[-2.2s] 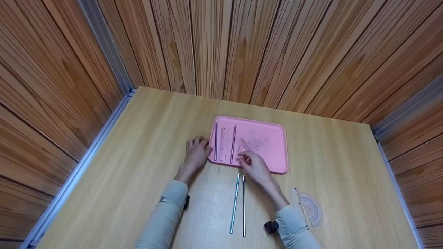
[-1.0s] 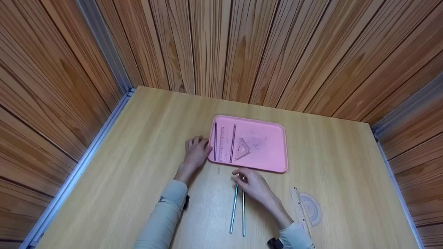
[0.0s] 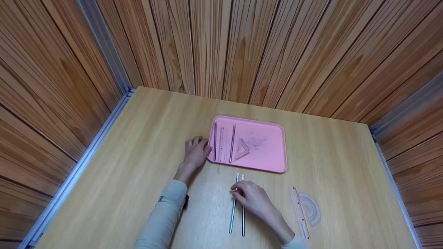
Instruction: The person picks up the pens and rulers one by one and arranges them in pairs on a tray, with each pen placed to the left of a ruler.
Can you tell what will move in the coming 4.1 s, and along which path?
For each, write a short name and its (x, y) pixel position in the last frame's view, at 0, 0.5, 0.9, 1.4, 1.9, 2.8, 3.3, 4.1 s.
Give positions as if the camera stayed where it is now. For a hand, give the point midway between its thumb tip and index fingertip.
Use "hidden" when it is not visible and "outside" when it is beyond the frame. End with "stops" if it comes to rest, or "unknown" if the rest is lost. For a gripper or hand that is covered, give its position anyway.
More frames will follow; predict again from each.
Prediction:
right hand: (235, 192) (234, 197) (233, 199) stops

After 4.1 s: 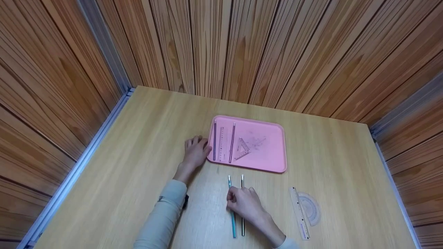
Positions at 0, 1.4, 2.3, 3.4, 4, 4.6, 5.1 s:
light blue pencil: (232, 206) (235, 195) (242, 178) (252, 157) (256, 152) stops
right hand: (232, 201) (236, 193) (242, 183) (253, 165) (257, 156) (258, 152) (258, 151)

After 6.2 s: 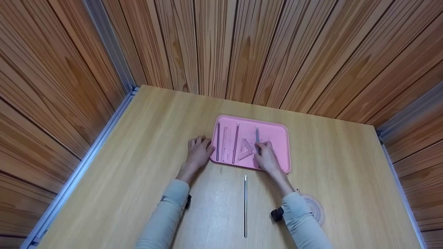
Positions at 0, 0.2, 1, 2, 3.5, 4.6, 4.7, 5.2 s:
right hand: (260, 149) (260, 149) (258, 150) (263, 161) (292, 186) (300, 202) (300, 202) (297, 200)

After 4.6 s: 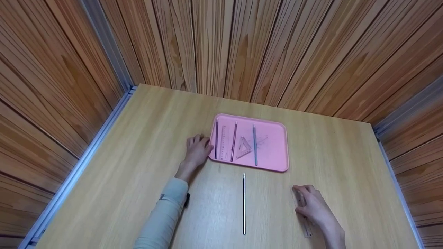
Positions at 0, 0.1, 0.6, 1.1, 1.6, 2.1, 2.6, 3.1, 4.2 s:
clear straight ruler: (301, 210) (301, 210) (300, 209) (299, 209) (298, 207) (298, 207) (293, 205) (289, 194) (283, 171)
right hand: (298, 199) (298, 199) (295, 198) (295, 195) (295, 190) (296, 187) (290, 188) (289, 178) (285, 157)

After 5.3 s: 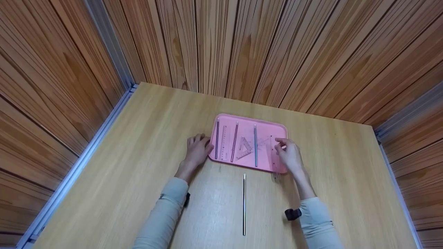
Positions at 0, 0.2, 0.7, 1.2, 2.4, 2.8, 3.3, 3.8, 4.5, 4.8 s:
clear straight ruler: (275, 158) (274, 153) (271, 150) (269, 150) (265, 150) stops
right hand: (280, 143) (279, 140) (277, 137) (275, 135) (270, 140) (268, 142) (264, 148) (261, 156) (254, 173) (252, 179)

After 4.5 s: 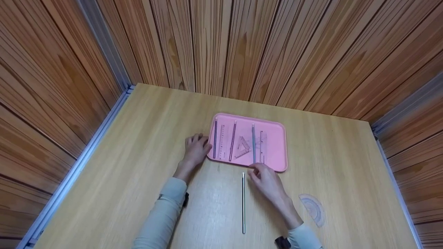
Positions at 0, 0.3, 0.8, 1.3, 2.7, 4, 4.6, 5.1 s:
black pencil: (244, 203) (244, 203) (244, 203) (244, 203) (249, 196) (264, 160) (271, 153) (271, 151)
right hand: (252, 171) (250, 177) (244, 186) (243, 193) (250, 188) (266, 156) (273, 147) (274, 145)

